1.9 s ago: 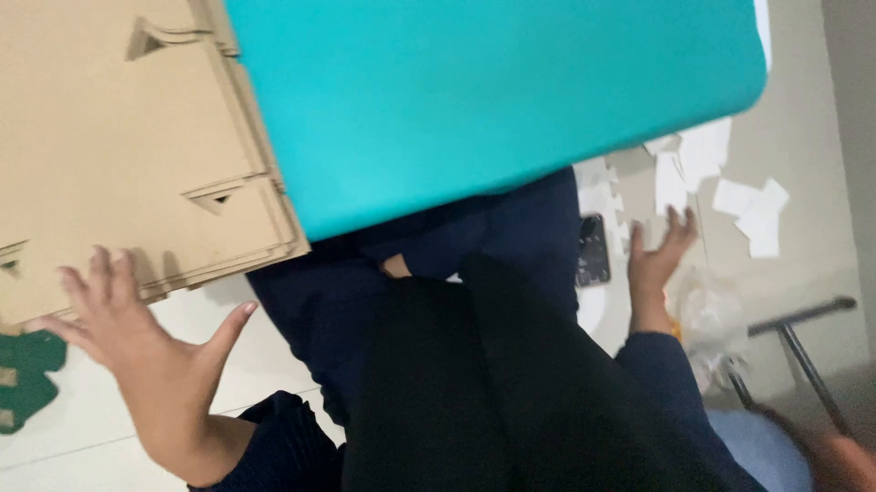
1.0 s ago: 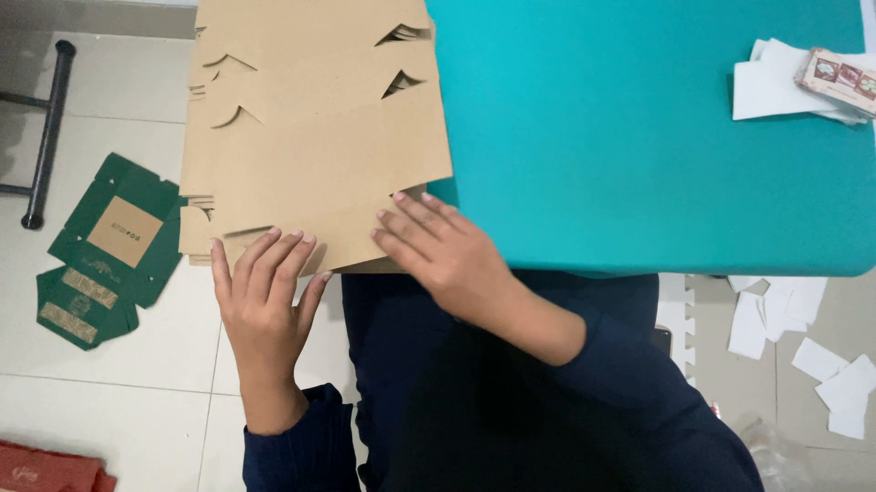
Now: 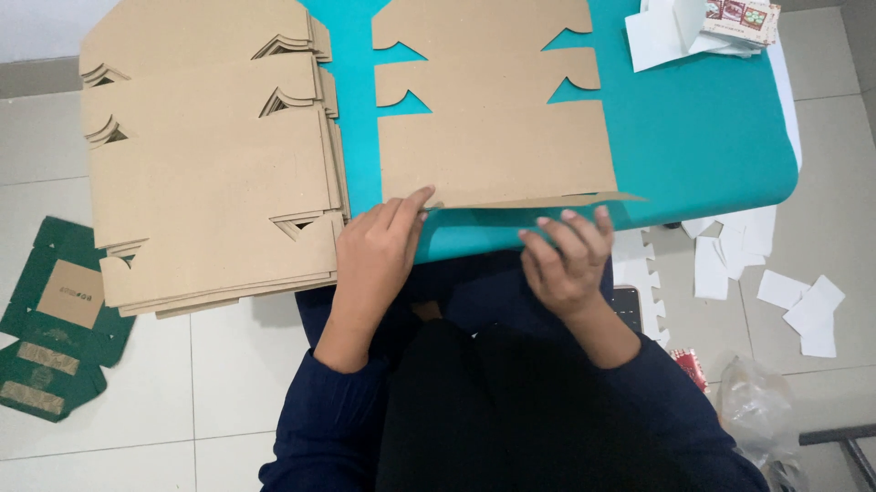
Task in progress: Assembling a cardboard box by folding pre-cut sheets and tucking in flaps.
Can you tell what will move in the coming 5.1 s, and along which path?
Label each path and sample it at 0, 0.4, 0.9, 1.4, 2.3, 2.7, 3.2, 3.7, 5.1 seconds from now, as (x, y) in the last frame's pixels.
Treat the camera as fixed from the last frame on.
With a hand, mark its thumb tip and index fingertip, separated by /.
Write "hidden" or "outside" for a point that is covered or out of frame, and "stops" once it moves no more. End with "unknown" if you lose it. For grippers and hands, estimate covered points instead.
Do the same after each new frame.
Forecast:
die-cut cardboard box sheet with green floral print: (489, 96) (488, 96) (487, 104) (482, 101) (481, 130) (487, 136) stops
left hand: (421, 214)/(429, 191) (480, 235)/(471, 186) (475, 255)/(469, 208) (478, 269)/(468, 213) (458, 268)/(448, 215) (484, 269)/(481, 221) (495, 234)/(471, 172) (510, 242)/(473, 181) (490, 260)/(474, 182)
right hand: (523, 241)/(522, 234) (467, 235)/(473, 198) (530, 223)/(516, 200) (533, 213)/(525, 193) (516, 240)/(507, 218) (569, 184)/(551, 184) (535, 71)/(528, 71) (481, 174)/(472, 154) (496, 202)/(487, 178)

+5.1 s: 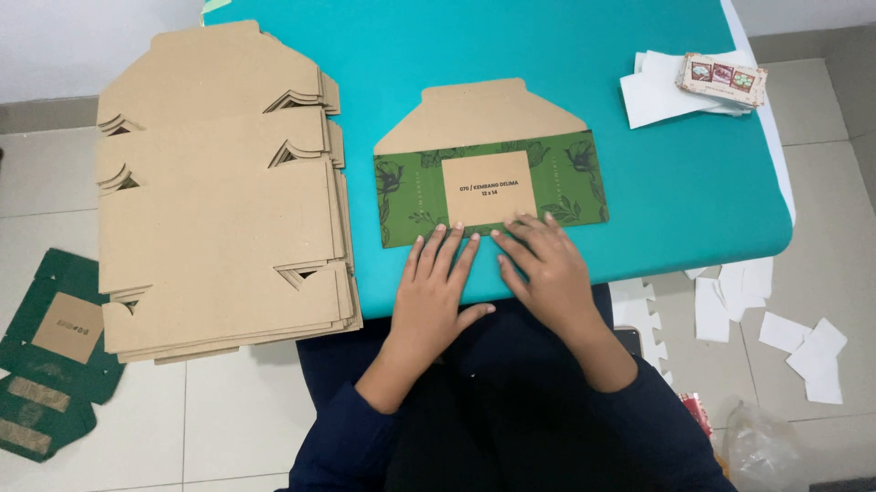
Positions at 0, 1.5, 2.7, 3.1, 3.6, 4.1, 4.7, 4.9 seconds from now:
die-cut cardboard box sheet with green floral print: (490, 183) (513, 189) (500, 189) (499, 188) (499, 187) (501, 187) (505, 166) (520, 156)
left hand: (493, 312)/(477, 237) (436, 220)/(380, 161) (500, 312)/(480, 253) (499, 312)/(481, 253) (499, 323)/(482, 257) (483, 336)/(459, 270) stops
right hand: (498, 257)/(490, 233) (501, 278)/(503, 244) (554, 259)/(550, 248) (525, 275)/(519, 253) (506, 277)/(494, 260) (612, 156)/(613, 141) (604, 157)/(593, 143) (634, 156)/(625, 131)

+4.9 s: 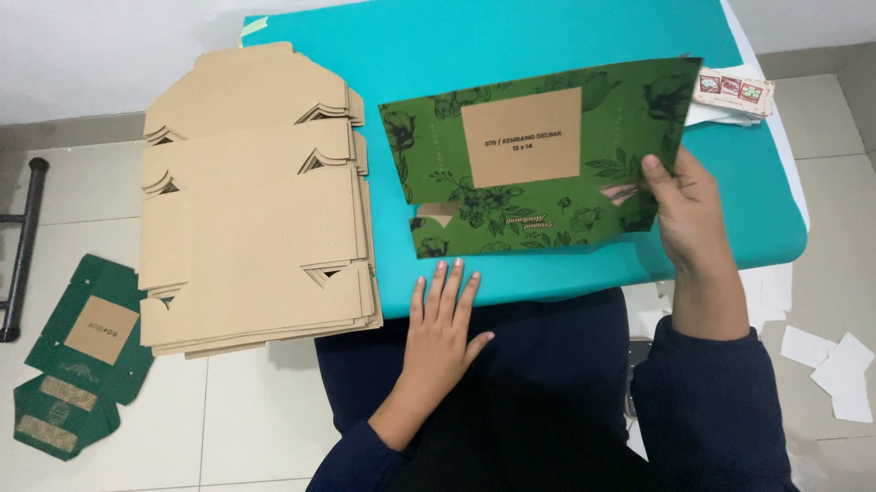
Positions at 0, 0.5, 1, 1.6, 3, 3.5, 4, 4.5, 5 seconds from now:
die-cut cardboard box sheet with green floral print: (534, 161) (634, 112) (528, 211) (546, 224) (506, 208) (512, 207) stops
left hand: (495, 333)/(477, 273) (494, 329)/(477, 272) (438, 343)/(451, 336) (431, 315)/(474, 308) (415, 311)/(407, 273) (420, 300)/(429, 273) (439, 305)/(445, 265) (451, 300)/(444, 266) (470, 322)/(445, 264)
right hand: (643, 159)/(634, 137) (732, 169)/(724, 151) (519, 281)/(493, 270) (534, 306)/(514, 287) (424, 307)/(417, 280) (493, 303)/(485, 284) (482, 248)/(490, 208) (493, 283)/(484, 253) (473, 296)/(468, 262)

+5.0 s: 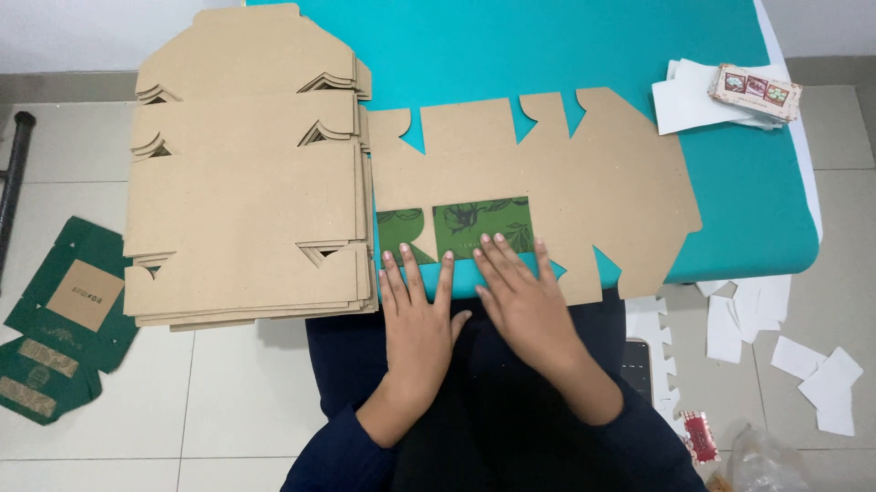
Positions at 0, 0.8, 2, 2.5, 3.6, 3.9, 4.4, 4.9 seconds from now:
die-cut cardboard box sheet with green floral print: (527, 195) (531, 192) (532, 186) (533, 188) (536, 187) (536, 188) (537, 190) (537, 180)
left hand: (470, 314)/(450, 252) (530, 312)/(523, 247) (536, 299)/(542, 247) (538, 299)/(544, 246) (535, 302)/(544, 251) (534, 300)/(543, 252) (531, 301)/(542, 252) (552, 273)/(518, 240)
right hand: (476, 288)/(474, 252) (592, 265)/(587, 241) (550, 255)/(550, 248) (590, 305)/(607, 245) (601, 257)/(602, 261) (605, 261)/(600, 257) (678, 254)/(665, 264) (665, 289)/(667, 264)

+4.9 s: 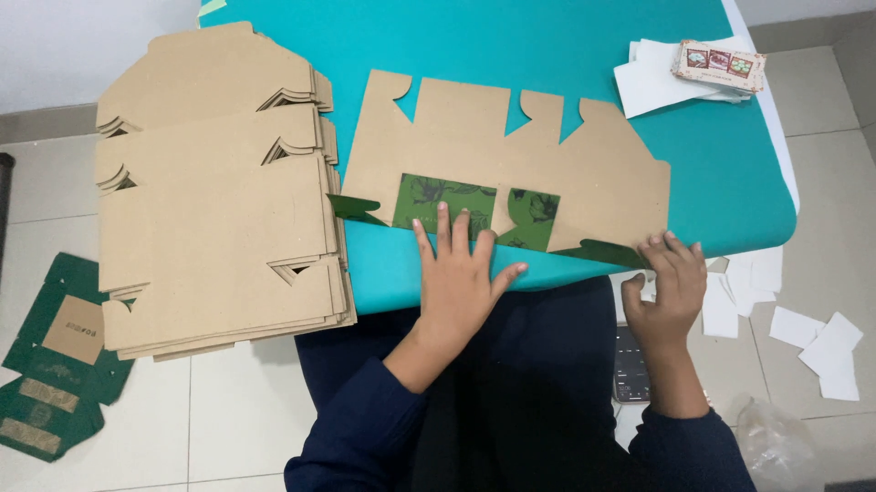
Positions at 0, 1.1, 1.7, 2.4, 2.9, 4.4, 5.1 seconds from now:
die-cut cardboard box sheet with green floral print: (504, 175) (470, 142) (468, 144) (467, 143) (477, 215) (519, 197) (519, 198)
left hand: (524, 268)/(488, 237) (470, 296)/(459, 261) (454, 273)/(457, 264) (496, 294)/(501, 268) (456, 356)/(471, 344) (391, 288)/(382, 251) (430, 293)/(398, 255)
right hand: (642, 273)/(641, 247) (485, 287)/(478, 280) (476, 282)/(469, 269) (497, 277)/(496, 270) (547, 218)/(533, 199) (449, 266)/(439, 231) (418, 275)/(404, 261)

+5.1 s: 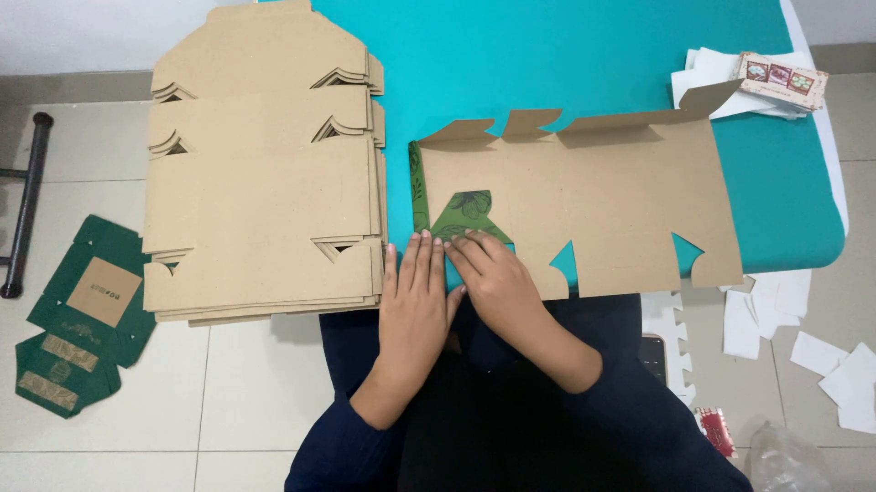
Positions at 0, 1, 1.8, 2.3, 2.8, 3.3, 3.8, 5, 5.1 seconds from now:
left hand: (469, 284)/(440, 243) (502, 305)/(481, 241) (522, 319)/(512, 239) (524, 310)/(514, 238) (523, 309)/(515, 240) (521, 309)/(515, 239) (520, 308)/(518, 238) (586, 316)/(593, 234) (590, 312)/(593, 236)
right hand: (459, 264)/(446, 250) (491, 304)/(486, 260) (539, 238)/(587, 182) (545, 253)/(532, 238) (541, 262)/(525, 243) (618, 282)/(614, 246) (609, 226)/(615, 213) (604, 246)/(601, 234) (613, 247)/(608, 235)

